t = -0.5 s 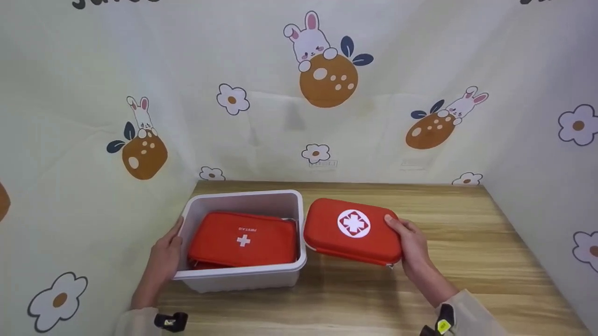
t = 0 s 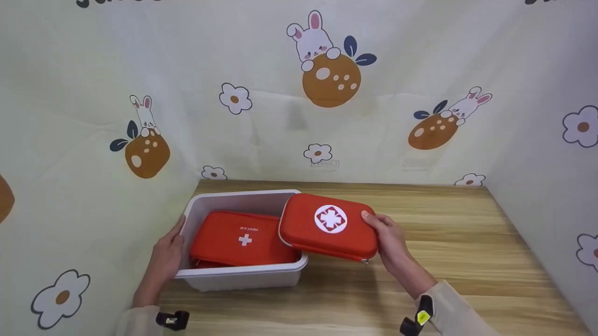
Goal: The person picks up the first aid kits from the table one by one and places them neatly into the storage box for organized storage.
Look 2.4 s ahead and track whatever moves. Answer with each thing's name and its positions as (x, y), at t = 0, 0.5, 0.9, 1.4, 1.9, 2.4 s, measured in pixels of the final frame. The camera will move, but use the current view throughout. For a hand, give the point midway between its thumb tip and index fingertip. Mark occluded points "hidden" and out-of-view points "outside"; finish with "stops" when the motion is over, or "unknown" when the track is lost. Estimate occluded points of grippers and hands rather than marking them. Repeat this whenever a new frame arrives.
red first aid case with round white emblem: (329, 226) (293, 221) (270, 221) (253, 225) (242, 224) hidden
right hand: (361, 216) (328, 211) (305, 209) (287, 210) (275, 209) unknown

